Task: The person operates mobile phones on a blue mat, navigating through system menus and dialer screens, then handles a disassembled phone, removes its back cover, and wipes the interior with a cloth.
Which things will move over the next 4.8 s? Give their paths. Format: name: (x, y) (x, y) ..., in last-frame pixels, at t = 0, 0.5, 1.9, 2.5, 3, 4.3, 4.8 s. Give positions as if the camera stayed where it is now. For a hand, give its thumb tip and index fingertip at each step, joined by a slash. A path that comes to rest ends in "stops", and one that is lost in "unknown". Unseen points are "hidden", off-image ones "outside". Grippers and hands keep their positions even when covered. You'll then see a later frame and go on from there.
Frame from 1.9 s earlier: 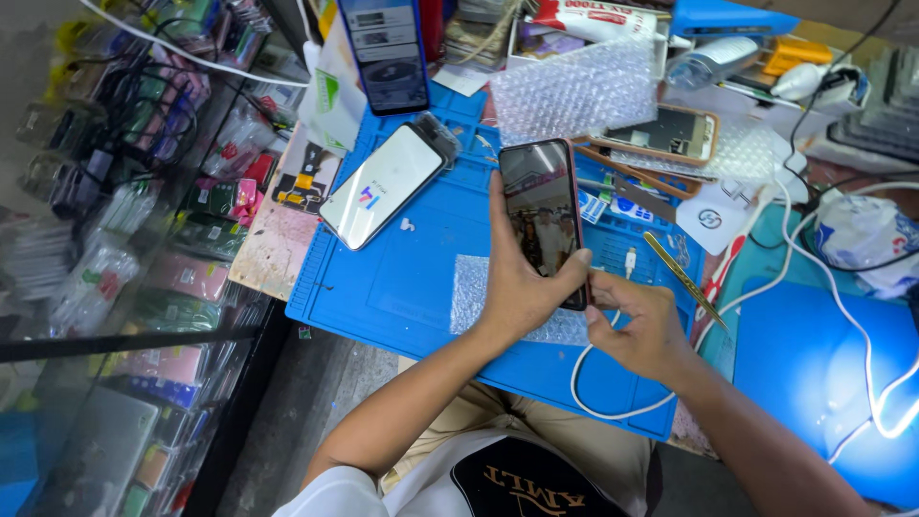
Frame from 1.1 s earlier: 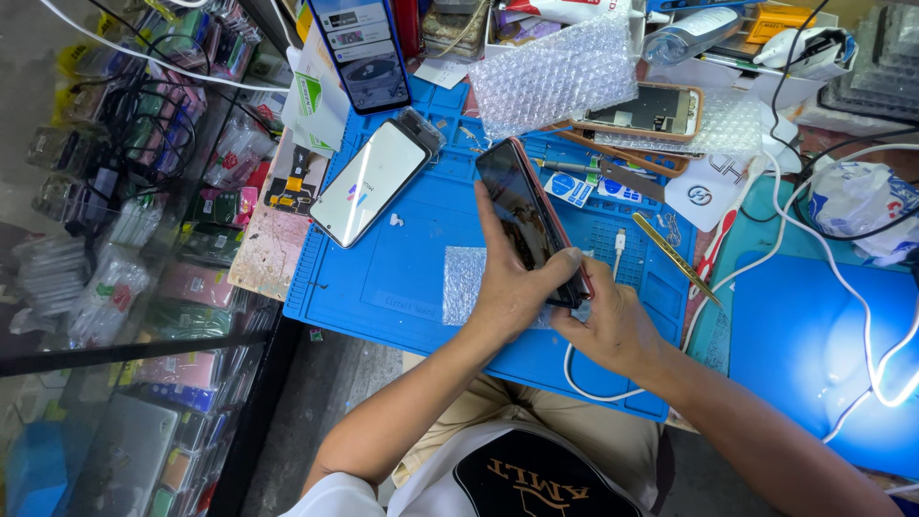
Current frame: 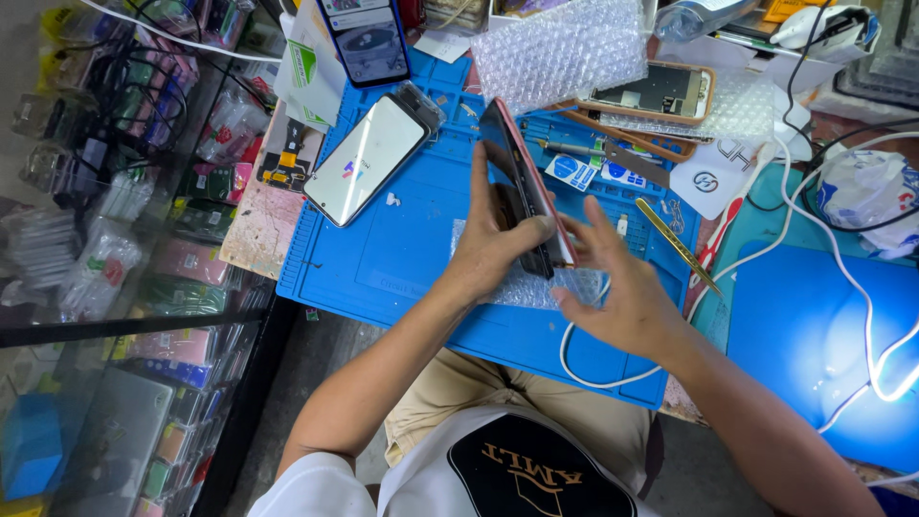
black phone body: (514, 194) (499, 185) (541, 212) (593, 227) (594, 233) (476, 211) (460, 205)
pink and white phone back cover: (536, 184) (522, 178) (566, 219) (633, 221) (635, 231) (599, 247) (600, 186)
left hand: (548, 228)/(477, 147) (534, 215)/(453, 150) (567, 259)/(501, 149) (578, 294)/(550, 159) (563, 299)/(566, 164) (432, 175)/(519, 167) (411, 179)/(486, 160)
right hand: (557, 293)/(586, 203) (631, 236)/(607, 264) (698, 210)/(627, 225) (640, 223)/(639, 179) (647, 211)/(629, 197) (683, 190)/(658, 181) (697, 186)/(694, 172)

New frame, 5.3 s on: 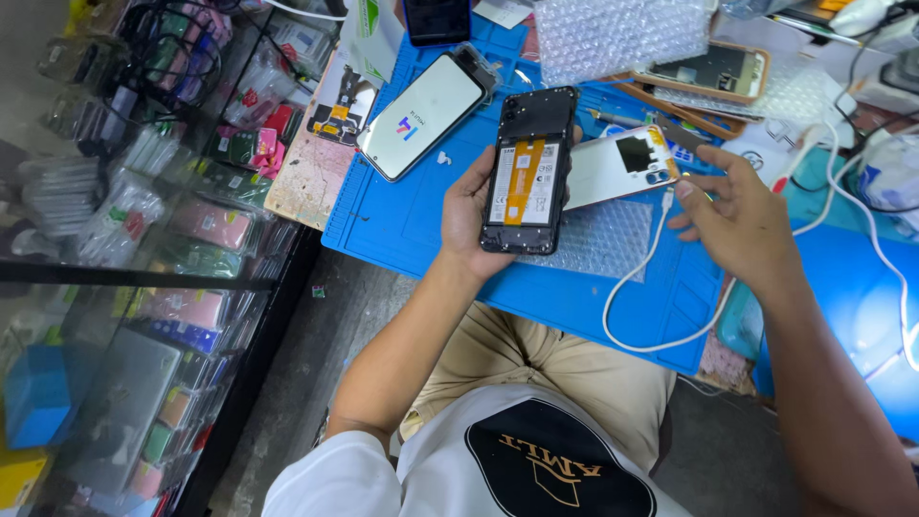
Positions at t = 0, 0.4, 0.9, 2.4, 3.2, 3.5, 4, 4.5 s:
black phone body: (528, 171) (735, 177) outside (634, 210) stops
pink and white phone back cover: (615, 168) (603, 142) stops
left hand: (492, 152)/(541, 145) (674, 133)/(742, 150) (874, 159)/outside (511, 319)/(521, 305) (530, 314)/(538, 298) (560, 284)/(561, 282) (591, 254)/(589, 252) (577, 349)/(582, 342)
right hand: (688, 186)/(697, 157) (701, 273)/(749, 232) (694, 360)/(758, 333) (609, 372)/(616, 360) (594, 372)/(600, 355) (599, 378)/(612, 359) (610, 390)/(621, 372) (591, 352)/(600, 337)

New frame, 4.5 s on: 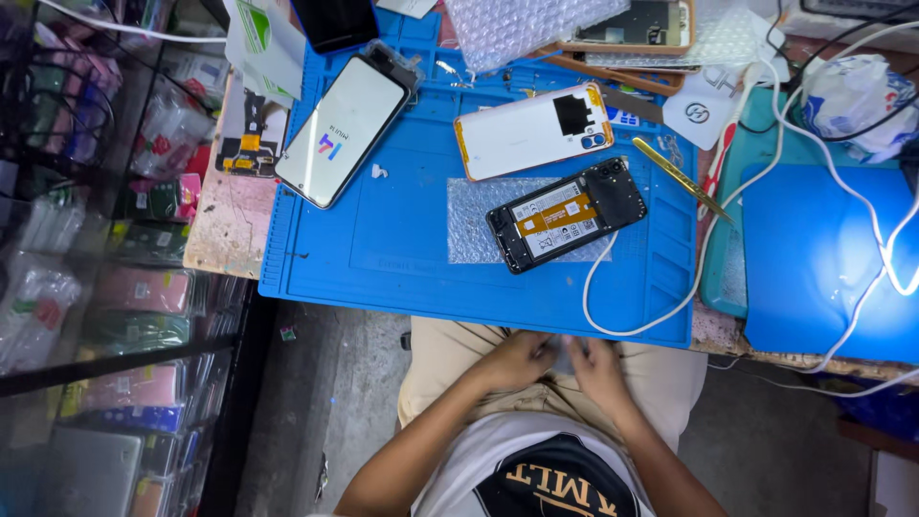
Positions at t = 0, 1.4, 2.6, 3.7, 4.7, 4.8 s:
small gray cloth: (560, 356) (525, 265) (636, 165) (597, 163) (597, 135) (562, 112)
left hand: (550, 354)/(554, 344) (514, 279)/(486, 201) (526, 275)/(493, 205) (526, 274)/(493, 201) (510, 269)/(462, 187) (493, 225)/(436, 139)
right hand: (564, 353)/(571, 335) (563, 299)/(526, 264) (651, 195)/(630, 164) (608, 195)/(585, 160) (610, 170)/(581, 144) (582, 141)/(551, 119)

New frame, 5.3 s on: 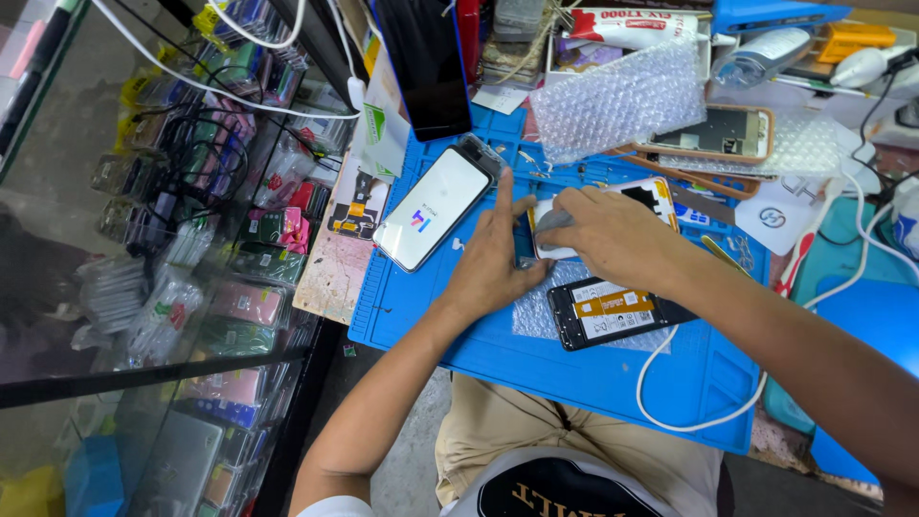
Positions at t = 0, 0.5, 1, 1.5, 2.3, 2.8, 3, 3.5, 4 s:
small gray cloth: (554, 223) (614, 190) (544, 210) (552, 227) (548, 215) (664, 184) (664, 204) (746, 186) (738, 190)
left hand: (549, 268)/(500, 170) (543, 267)/(497, 171) (540, 271)/(498, 174) (538, 271)/(522, 184) (544, 268)/(510, 176) (546, 263)/(525, 182) (547, 264)/(522, 181) (553, 260)/(526, 176) (617, 348)/(633, 267)
right hand: (575, 242)/(543, 235) (620, 219)/(599, 205) (556, 238)/(538, 229) (575, 255)/(548, 258) (568, 242)/(541, 231) (675, 208)/(654, 192) (674, 226)/(664, 216) (768, 206)/(761, 200) (728, 215)/(741, 188)

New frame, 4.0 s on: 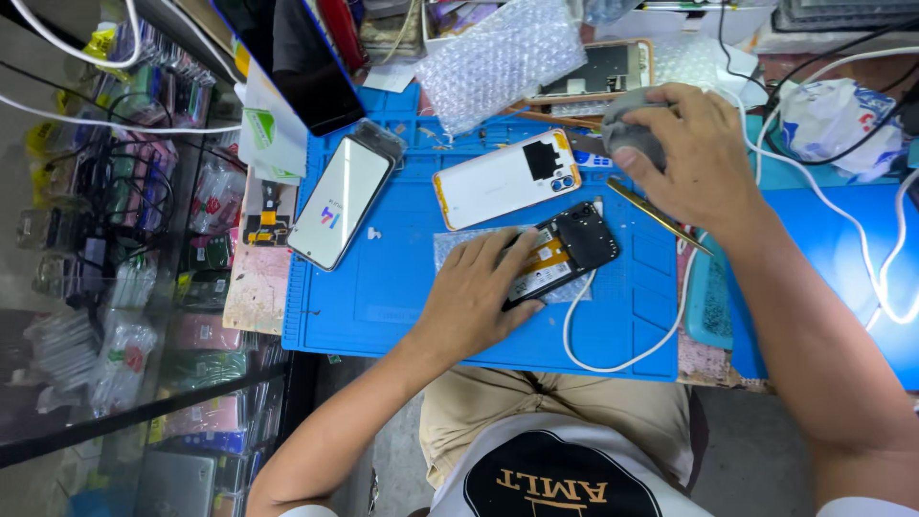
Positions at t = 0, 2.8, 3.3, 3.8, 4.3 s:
black phone body: (553, 256) hidden hidden hidden (517, 124)

